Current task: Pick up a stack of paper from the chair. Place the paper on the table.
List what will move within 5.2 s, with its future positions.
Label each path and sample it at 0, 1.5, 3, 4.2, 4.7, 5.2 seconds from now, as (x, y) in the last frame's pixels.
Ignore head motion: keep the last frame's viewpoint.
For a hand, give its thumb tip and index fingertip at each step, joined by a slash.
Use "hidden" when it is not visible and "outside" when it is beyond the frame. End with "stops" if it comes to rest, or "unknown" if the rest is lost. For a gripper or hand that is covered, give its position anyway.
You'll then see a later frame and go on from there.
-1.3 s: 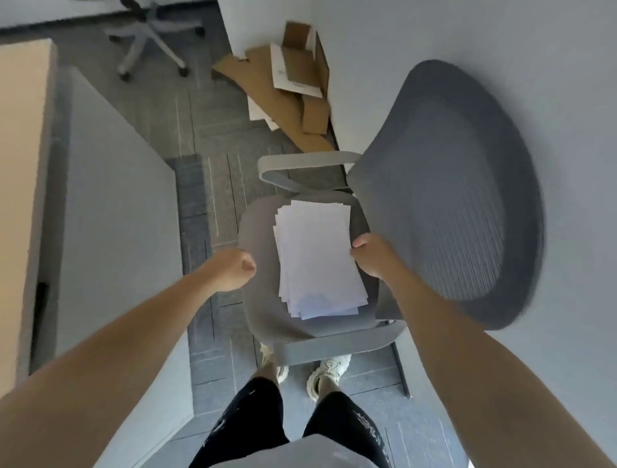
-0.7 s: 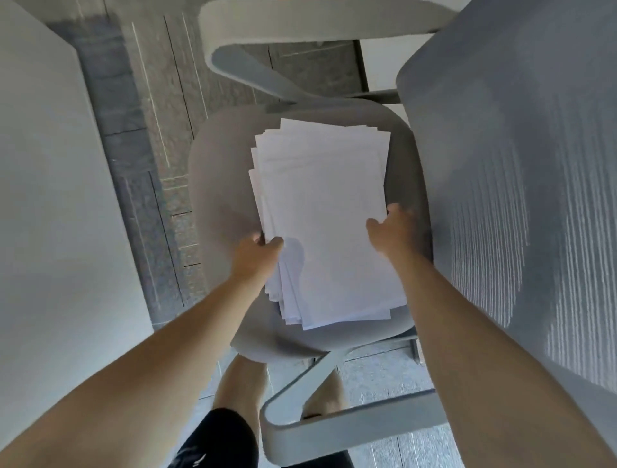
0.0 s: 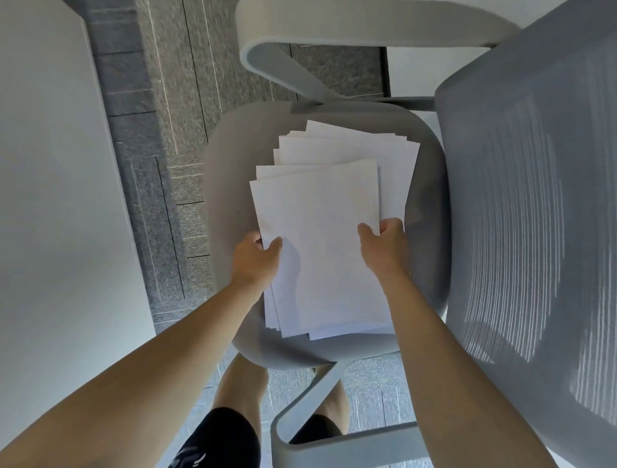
stack of white paper: (321, 247) (312, 311) hidden hidden hidden hidden
left hand: (277, 235)/(274, 241) (304, 275)/(305, 265) unknown
right hand: (366, 224)/(379, 225) (373, 235)/(384, 228) unknown

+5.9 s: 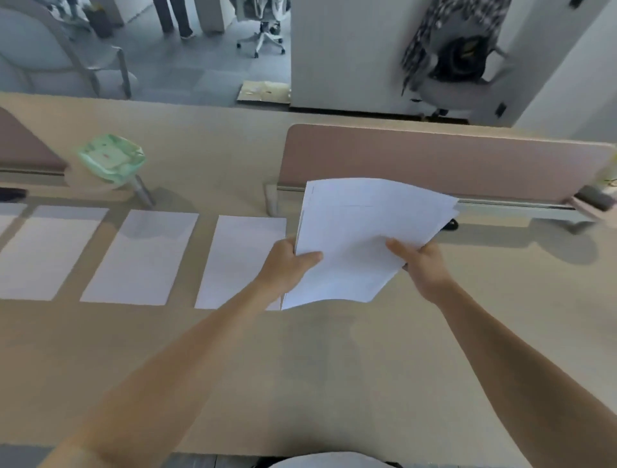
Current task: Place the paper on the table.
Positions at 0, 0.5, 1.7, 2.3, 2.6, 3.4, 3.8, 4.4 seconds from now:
stack of white paper: (355, 241) (338, 289) (353, 274) (343, 267) (356, 216) (345, 257) (343, 264) (341, 264)
left hand: (322, 253)/(320, 253) (315, 282)/(310, 271) (335, 245)/(329, 251) (318, 251)/(316, 254) (324, 217)/(321, 215) (327, 236)/(317, 251) (307, 251)/(308, 254) (307, 258)/(309, 257)
right hand: (385, 242)/(388, 233) (359, 285)/(361, 273) (386, 259)/(388, 269) (371, 257)/(373, 262) (381, 217)/(380, 225) (374, 245)/(373, 258) (368, 249)/(369, 258) (372, 258)/(379, 260)

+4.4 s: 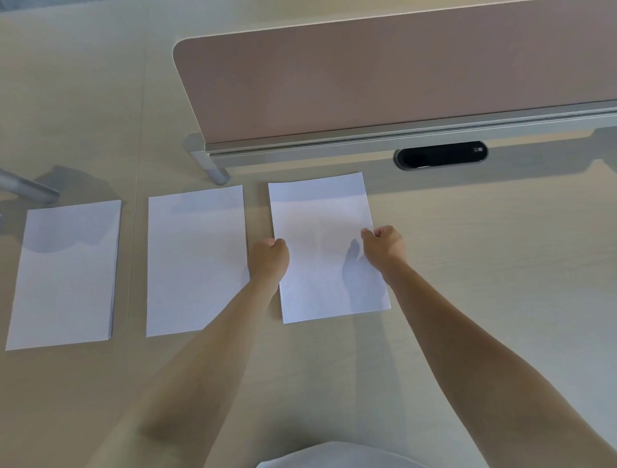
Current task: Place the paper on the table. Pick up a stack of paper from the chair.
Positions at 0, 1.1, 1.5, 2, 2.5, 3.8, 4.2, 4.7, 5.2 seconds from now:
stack of white paper: (197, 260) (197, 260) (197, 260) (202, 258) (195, 267) (186, 389) hidden hidden hidden
left hand: (276, 249)/(277, 251) (281, 256)/(275, 260) (196, 254)/(194, 250) (160, 265)/(150, 271) (155, 269)/(148, 267) (419, 384)/(413, 406) outside outside outside
right hand: (366, 233)/(376, 239) (373, 242)/(373, 249) (279, 229)/(283, 226) (240, 251)/(240, 256) (236, 263)/(236, 267) (604, 442)/(598, 413) outside outside outside

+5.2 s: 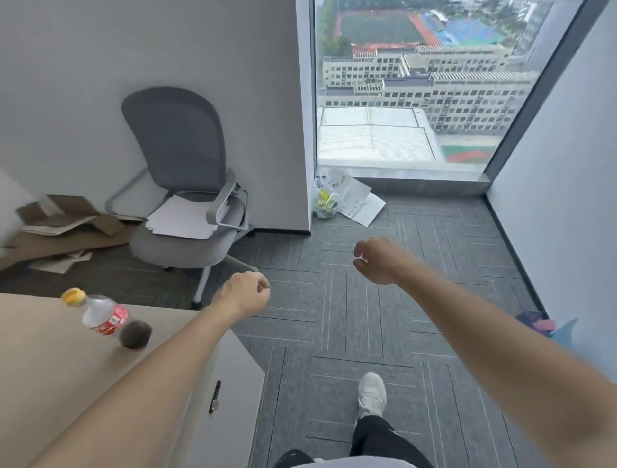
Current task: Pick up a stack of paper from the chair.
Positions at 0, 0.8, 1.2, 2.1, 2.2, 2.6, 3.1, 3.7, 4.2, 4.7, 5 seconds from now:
stack of white paper: (183, 218) (183, 218) (183, 218) (190, 214) (192, 217) (193, 215) (193, 215) (182, 205) (188, 215) (189, 220) (189, 222)
left hand: (266, 289)/(268, 289) (199, 205)/(205, 207) (167, 189)/(170, 190) (179, 223)/(176, 231) (181, 224)/(181, 229) (183, 221)/(179, 232) (185, 222)/(185, 221) (171, 211)/(172, 209) (177, 221)/(179, 221) (177, 228)/(178, 235) (178, 229)/(173, 240)
right hand: (355, 259)/(355, 253) (245, 164)/(245, 170) (199, 149)/(199, 154) (192, 201)/(194, 202) (195, 205)/(198, 206) (198, 204)/(203, 206) (197, 206)/(201, 204) (179, 193)/(186, 194) (185, 200)/(192, 202) (188, 203)/(190, 205) (188, 205)/(190, 205)

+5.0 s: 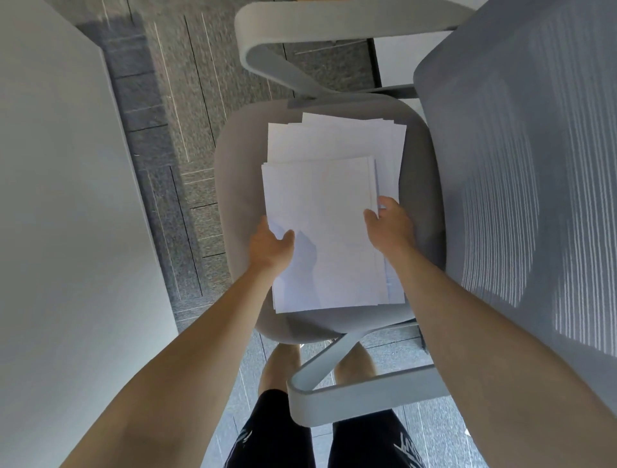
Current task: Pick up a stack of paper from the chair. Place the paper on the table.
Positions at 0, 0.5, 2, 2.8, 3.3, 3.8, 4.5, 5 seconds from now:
stack of white paper: (324, 234) (322, 236) (354, 242) hidden hidden hidden hidden hidden
left hand: (290, 228)/(270, 216) (292, 230)/(274, 233) (283, 212)/(287, 229) unknown
right hand: (370, 207)/(381, 196) (363, 212)/(376, 206) (404, 192)/(392, 191) unknown

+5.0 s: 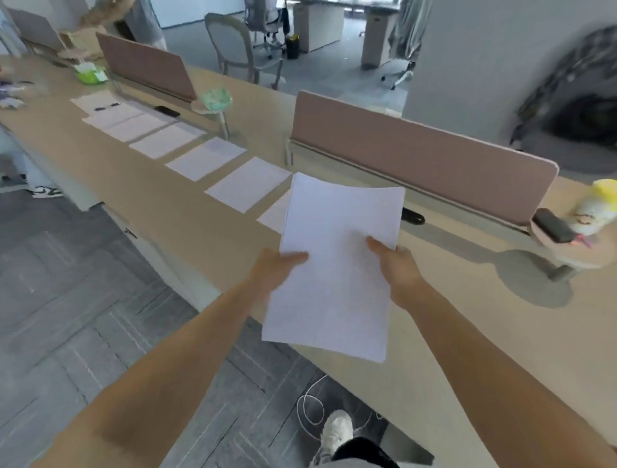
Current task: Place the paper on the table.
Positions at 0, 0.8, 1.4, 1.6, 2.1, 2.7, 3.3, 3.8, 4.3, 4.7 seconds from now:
stack of white paper: (335, 265) (379, 214) (370, 216) (363, 222) (367, 214) (366, 220) (372, 240) stops
left hand: (307, 255)/(301, 268) (366, 205)/(367, 201) (357, 204)/(355, 201) (351, 208)/(350, 205) (353, 202)/(349, 200) (360, 203)/(358, 201) (366, 215)/(362, 218) (347, 221)/(350, 214) (354, 224)/(355, 226) (360, 224)/(353, 226)
right hand: (365, 237)/(363, 244) (398, 213)/(400, 208) (386, 222)/(396, 218) (376, 231)/(386, 228) (383, 225)/(390, 217) (393, 228)/(398, 221) (403, 238)/(397, 240) (405, 246)/(409, 244) stops

